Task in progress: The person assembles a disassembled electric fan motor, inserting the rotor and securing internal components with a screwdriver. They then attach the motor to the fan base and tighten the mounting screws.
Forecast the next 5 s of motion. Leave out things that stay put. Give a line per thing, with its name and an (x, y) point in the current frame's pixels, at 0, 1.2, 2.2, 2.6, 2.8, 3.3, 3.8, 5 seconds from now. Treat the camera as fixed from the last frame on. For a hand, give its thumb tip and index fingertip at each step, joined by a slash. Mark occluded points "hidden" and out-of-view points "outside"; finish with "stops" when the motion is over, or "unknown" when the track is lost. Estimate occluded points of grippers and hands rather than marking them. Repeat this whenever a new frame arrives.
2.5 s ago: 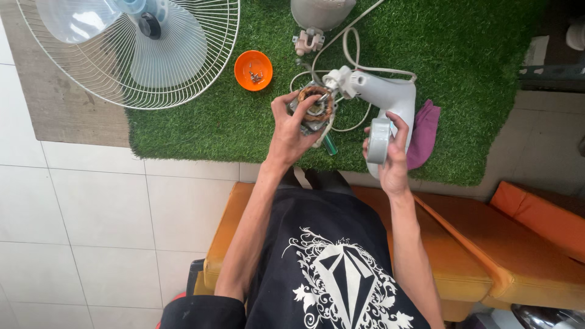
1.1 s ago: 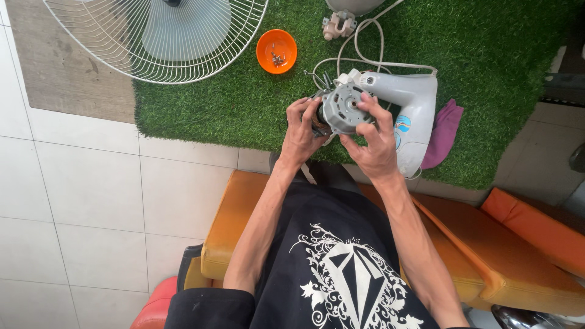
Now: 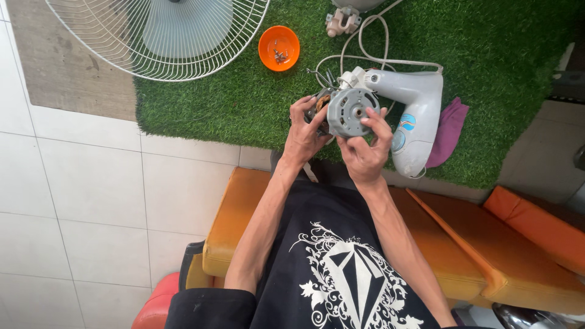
fan motor with copper windings: (322, 111) (323, 114) (333, 111) (332, 110) (332, 110) (331, 109) (333, 109) (341, 111)
gray metal motor end cover: (353, 112) (346, 114) (411, 116) (382, 108) (381, 112) (363, 112) (369, 113) (377, 119)
left hand: (330, 136)/(330, 105) (333, 136)/(321, 99) (332, 137)/(337, 106) (332, 137)/(337, 105) (332, 135)/(337, 104) (333, 137)/(339, 104) (334, 136)/(338, 103) (342, 136)/(345, 105)
right hand: (336, 132)/(353, 147) (343, 140)/(356, 90) (379, 128)/(440, 109) (372, 129)/(415, 98) (371, 128)/(395, 107) (346, 136)/(351, 125) (353, 136)/(356, 125) (356, 124)/(392, 93)

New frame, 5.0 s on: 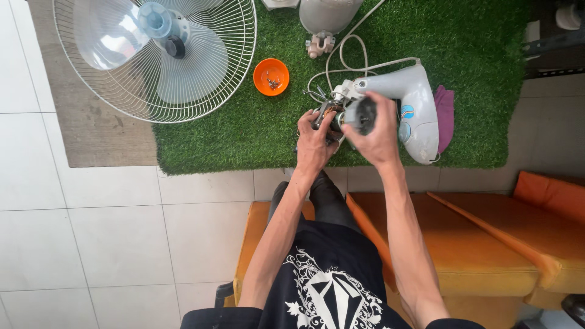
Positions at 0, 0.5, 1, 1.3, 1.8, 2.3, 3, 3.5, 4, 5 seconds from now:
fan motor with copper windings: (330, 120) (331, 113) (319, 104) (323, 113) (318, 110) (329, 124) (339, 115) (341, 119) (339, 118) (324, 112)
gray metal motor end cover: (360, 116) (375, 127) (377, 116) (370, 124) stops
white plastic oscillation gearbox: (320, 45) (320, 45) (320, 45) (320, 45) (324, 50) (374, 71) (367, 92) (374, 97) (372, 96) (365, 114)
left hand: (337, 143)/(332, 113) (334, 134)/(327, 101) (331, 121)/(306, 93) (332, 129)/(306, 103) (333, 122)/(301, 102) (322, 126)/(320, 122) (320, 113)/(338, 124) (314, 116)/(310, 111) (314, 98)/(318, 108) (338, 126)/(314, 98)
right hand: (344, 126)/(368, 91) (359, 137)/(385, 106) (361, 129)/(379, 99) (344, 74)/(343, 54) (327, 60)/(331, 34) (382, 83)/(371, 68) (381, 100)/(368, 86) (392, 106)/(377, 90) (388, 106)/(374, 91) (376, 121)/(366, 110)

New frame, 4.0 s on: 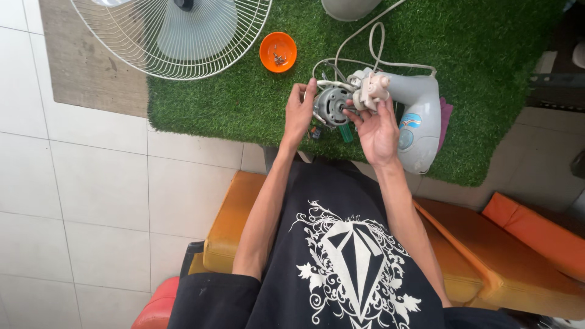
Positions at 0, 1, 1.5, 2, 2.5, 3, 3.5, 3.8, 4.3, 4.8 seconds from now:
fan motor with copper windings: (334, 106) (320, 97) (323, 96) (320, 97) (321, 100) (321, 101) (321, 102) (321, 101) (317, 97) (327, 108)
white plastic oscillation gearbox: (370, 90) (359, 108) (371, 116) (370, 108) (368, 94) (361, 90) (360, 93) (371, 94) (368, 100) (373, 108)
left hand: (313, 80)/(315, 92) (331, 114)/(313, 80) (324, 113)/(322, 84) (327, 115)/(315, 82) (330, 115)/(314, 84) (330, 115)/(315, 85) (329, 116)/(315, 85) (332, 116)/(304, 84) (330, 108)/(303, 88) (307, 102)/(333, 111)
right hand: (383, 102)/(373, 84) (369, 115)/(361, 103) (381, 119)/(361, 102) (391, 104)/(355, 105) (386, 84)/(355, 79) (347, 100)/(373, 81) (356, 106)/(372, 80) (356, 105)/(383, 84) (358, 108)/(375, 96) (368, 114)/(377, 100)

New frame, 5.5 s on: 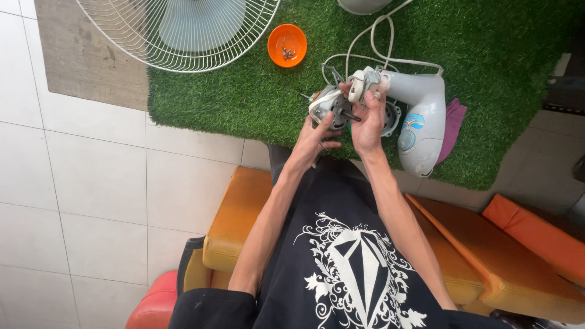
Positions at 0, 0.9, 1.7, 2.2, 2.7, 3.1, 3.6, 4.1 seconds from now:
fan motor with copper windings: (330, 108) (329, 99) (332, 99) stops
white plastic oscillation gearbox: (367, 86) (385, 110) (378, 108) (379, 114) (379, 108) (379, 105) (377, 108) (394, 110)
left hand: (327, 112)/(321, 103) (329, 102)/(319, 108) (333, 102)/(320, 110) stops
right hand: (370, 94)/(365, 77) (392, 115)/(384, 98) (369, 119)/(383, 102) (397, 112)/(364, 114) (379, 114)/(380, 105) (372, 112)/(383, 101) (364, 118)/(386, 105) (409, 112)/(388, 100)

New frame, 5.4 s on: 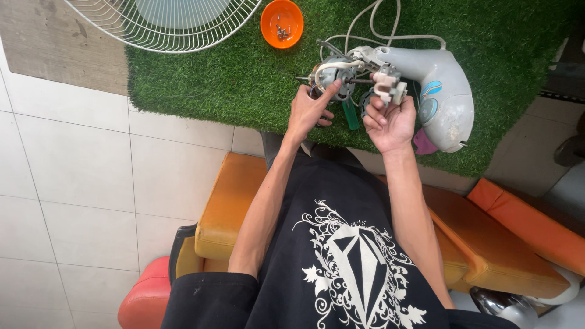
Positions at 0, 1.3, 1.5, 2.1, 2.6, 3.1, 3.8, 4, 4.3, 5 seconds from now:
fan motor with copper windings: (334, 79) (331, 81) (334, 80) (330, 81) (332, 81) (332, 81) (333, 86) (334, 91) (331, 91) (339, 84)
white plastic oscillation gearbox: (388, 86) (361, 85) (362, 85) (357, 90) (366, 89) (361, 87) (361, 91) (362, 99) (357, 106) (362, 97)
left hand: (338, 83)/(320, 94) (340, 86)/(321, 96) (339, 89)/(321, 97) (338, 79)/(315, 95) (336, 81)/(318, 95) (337, 82)/(319, 95) (329, 82)/(317, 95) (332, 88)/(317, 98) (328, 88)/(314, 98) (353, 104)/(323, 83)
right hand: (399, 92)/(373, 78) (379, 90)/(376, 67) (359, 92)/(367, 70) (342, 111)/(363, 72) (365, 100)/(363, 86) (357, 94)/(374, 70) (352, 102)/(372, 81) (352, 110)/(373, 85) (348, 119)/(360, 91) (353, 112)/(364, 84)

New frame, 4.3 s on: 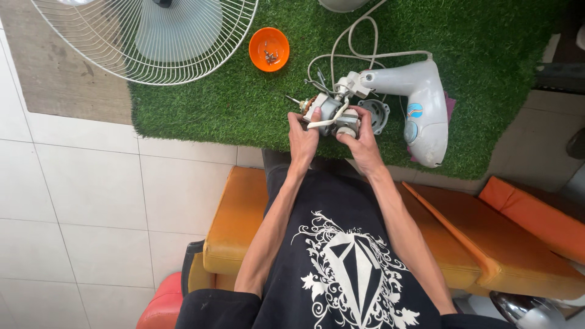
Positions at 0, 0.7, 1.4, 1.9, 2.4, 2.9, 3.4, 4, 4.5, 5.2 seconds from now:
white plastic oscillation gearbox: (346, 124) (351, 115) (346, 112) (348, 113) (351, 114) (351, 114) (350, 114) (350, 115) (349, 114) (349, 123)
left hand: (318, 109)/(306, 118) (341, 125)/(311, 106) (329, 115)/(306, 111) (338, 105)/(314, 89) (337, 99)/(314, 98) (328, 94)/(316, 97) (328, 94)/(317, 96) (327, 96)/(316, 98) (341, 106)/(313, 94) (342, 103)/(311, 83)
right hand: (338, 138)/(349, 110) (343, 131)/(352, 103) (340, 121)/(352, 97) (341, 123)/(354, 101) (344, 120)/(357, 102) (345, 118)/(357, 100) (343, 123)/(356, 104) (344, 122)/(355, 103) (342, 123)/(355, 101) (283, 61)/(283, 53)

